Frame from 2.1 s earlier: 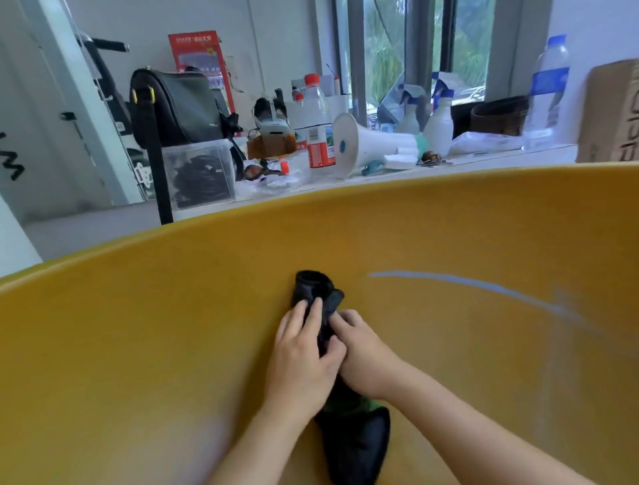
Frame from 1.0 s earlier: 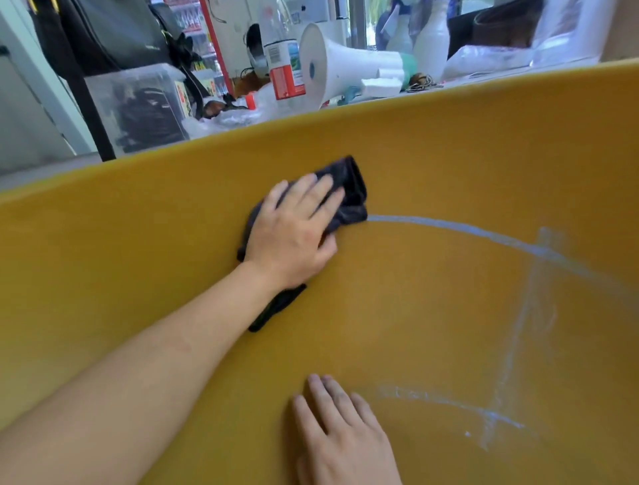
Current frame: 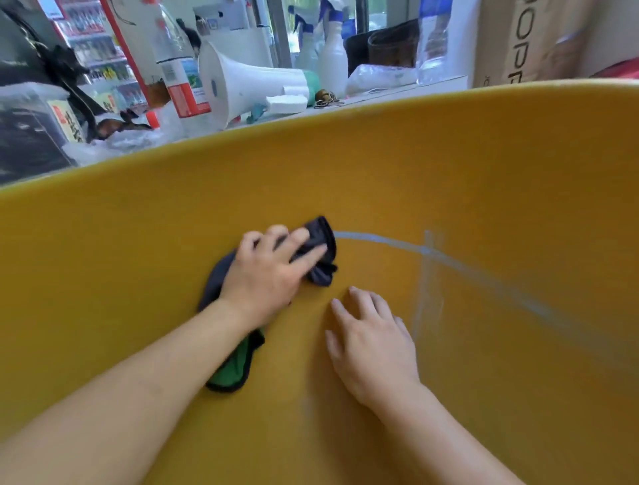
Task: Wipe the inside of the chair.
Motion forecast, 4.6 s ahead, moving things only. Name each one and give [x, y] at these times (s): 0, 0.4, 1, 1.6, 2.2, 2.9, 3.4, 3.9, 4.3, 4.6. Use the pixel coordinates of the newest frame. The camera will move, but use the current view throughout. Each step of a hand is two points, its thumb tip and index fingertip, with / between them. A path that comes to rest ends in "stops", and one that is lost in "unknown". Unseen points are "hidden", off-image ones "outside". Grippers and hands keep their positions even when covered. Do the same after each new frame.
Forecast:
dark grey and green cloth: [262, 295] [220, 368] [247, 470] outside outside [356, 445] [367, 439] outside outside outside
left hand: [292, 267]/[318, 242] [224, 342]/[253, 302] [285, 372]/[285, 338] [402, 470]/[385, 408] outside/[476, 447] [389, 363]/[373, 329] [410, 362]/[388, 326] [543, 433]/[519, 384] [576, 390]/[539, 342] [629, 361]/[590, 316]
right hand: [329, 337]/[335, 314] [336, 334]/[330, 285] [423, 434]/[392, 348] outside/[439, 380] outside/[460, 361] [500, 407]/[462, 385] [515, 423]/[478, 416] outside outside outside

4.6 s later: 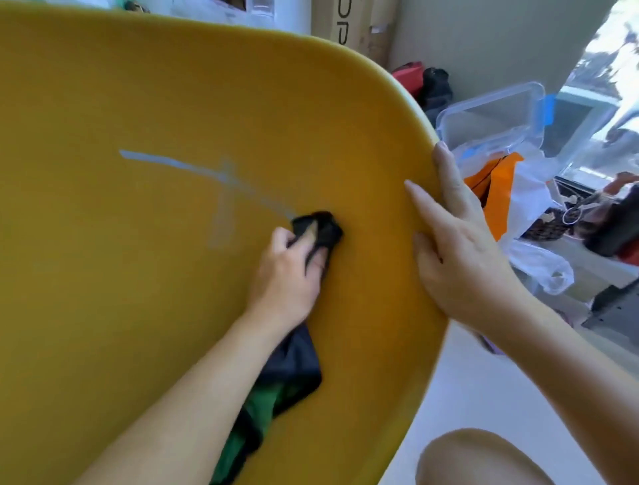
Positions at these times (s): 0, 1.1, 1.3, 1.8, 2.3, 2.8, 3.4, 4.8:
dark grey and green cloth: [285, 345] [206, 371] [219, 391] [226, 401] [190, 383] [265, 312] [285, 329] [244, 302]
left hand: [325, 242]/[317, 219] [242, 288]/[244, 256] [260, 312]/[272, 274] [288, 339]/[292, 281] [192, 323]/[204, 306] [181, 349]/[204, 305] [179, 349]/[191, 304] [160, 343]/[170, 297]
right hand: [421, 232]/[406, 180] [336, 262]/[323, 244] [274, 279]/[258, 254] [259, 269]/[246, 259] [173, 430]/[147, 323] [242, 299]/[236, 280] [245, 299]/[232, 288] [220, 252]/[207, 239]

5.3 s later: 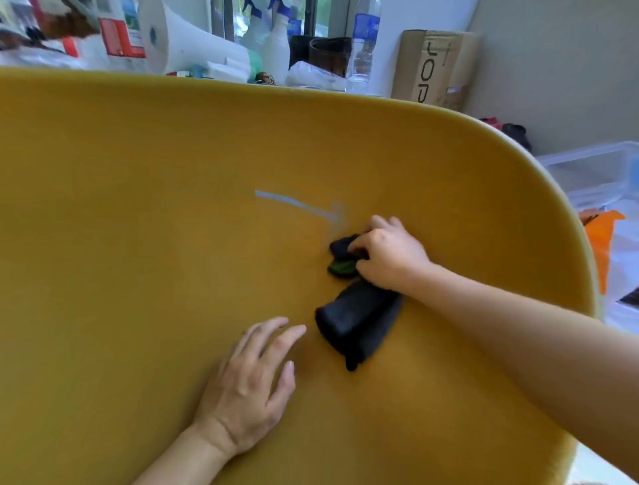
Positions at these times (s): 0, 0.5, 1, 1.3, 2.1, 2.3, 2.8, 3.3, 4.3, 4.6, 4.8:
dark grey and green cloth: [359, 298] [302, 330] [320, 352] [236, 274] [256, 254] [315, 293] [307, 291] [286, 333] [224, 198] [312, 224] [310, 220]
left hand: [291, 361]/[303, 328] [335, 321]/[277, 287] [345, 341]/[363, 302] [279, 264]/[277, 230] [290, 232]/[285, 204] [381, 286]/[394, 255] [333, 249]/[355, 230] [295, 269]/[305, 260] [267, 196]/[252, 162] [320, 234]/[336, 197] [352, 215]/[337, 178]
right hand: [360, 257]/[348, 246] [359, 293]/[328, 272] [381, 305]/[360, 296] [378, 303]/[355, 280] [395, 286]/[371, 278] [395, 271]/[377, 267] [403, 270]/[378, 258] [335, 330]/[325, 282] [360, 317]/[339, 295] [390, 282]/[371, 278] [397, 248]/[384, 242]

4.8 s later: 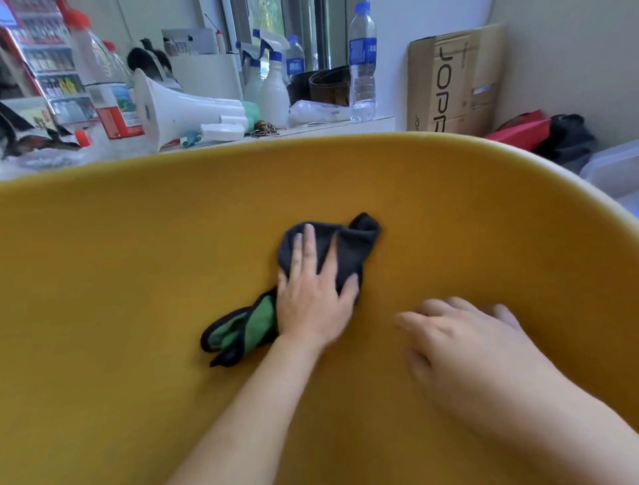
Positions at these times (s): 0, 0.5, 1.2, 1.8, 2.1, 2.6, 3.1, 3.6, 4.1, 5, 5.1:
dark grey and green cloth: [305, 285] [353, 281] [438, 189] [587, 235] [558, 288] [573, 377] [339, 465] [314, 463] outside outside outside
left hand: [354, 274]/[332, 231] [415, 248]/[380, 217] [455, 162]/[446, 130] outside/[614, 190] outside outside/[534, 373] [264, 432]/[291, 352] outside/[287, 387] outside outside outside
right hand: [404, 329]/[389, 316] [489, 197]/[504, 112] [527, 189]/[545, 112] outside outside [619, 202]/[634, 175] outside/[384, 473] [278, 376]/[304, 387] unknown

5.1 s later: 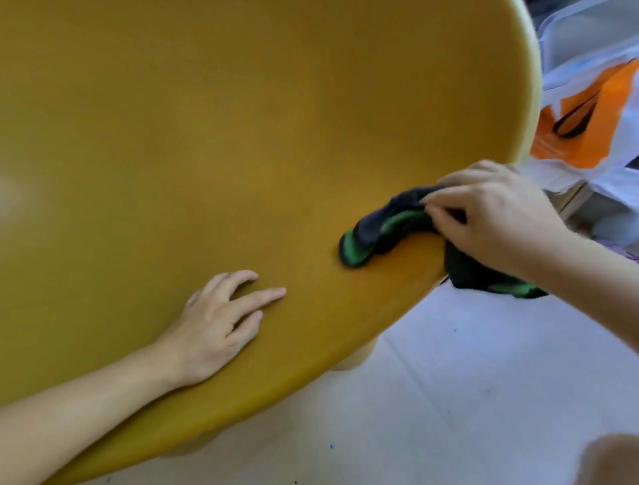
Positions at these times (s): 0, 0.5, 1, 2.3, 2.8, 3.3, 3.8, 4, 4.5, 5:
dark grey and green cloth: [439, 230] [428, 243] [470, 226] [555, 136] [478, 43] [478, 68] [475, 45] [467, 62] [411, 6] outside
left hand: [260, 311]/[287, 289] [266, 311]/[297, 291] [521, 264]/[465, 169] [558, 142]/[570, 103] outside [547, 10]/[537, 1] [497, 21]/outside [507, 14]/outside outside outside
right hand: [427, 206]/[424, 221] [418, 224]/[412, 225] [532, 139]/[551, 116] [489, 190]/[507, 226] [470, 189]/[486, 214] [499, 128]/[505, 126] [464, 88]/[489, 77] [464, 88]/[486, 76] outside outside

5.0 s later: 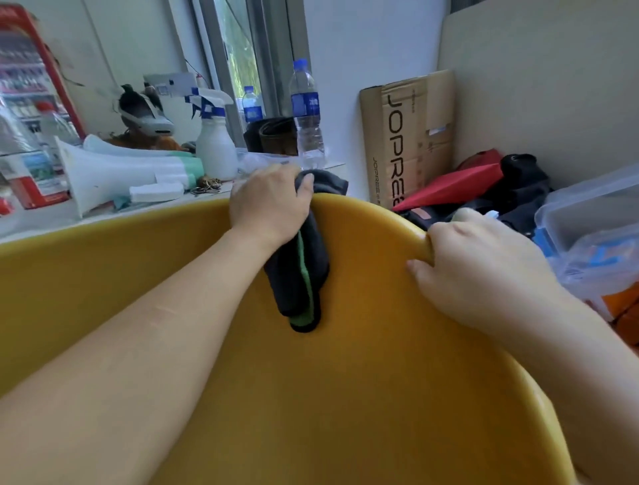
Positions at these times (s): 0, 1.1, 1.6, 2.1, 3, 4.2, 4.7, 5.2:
dark grey and green cloth: [302, 245] [143, 275] [90, 297] outside outside hidden hidden hidden
left hand: [308, 171]/[300, 179] [133, 203]/[129, 225] [71, 213]/[81, 223] outside unknown
right hand: [401, 243]/[420, 234] [213, 223]/[221, 202] [122, 248]/[116, 197] [112, 264]/[111, 209] unknown

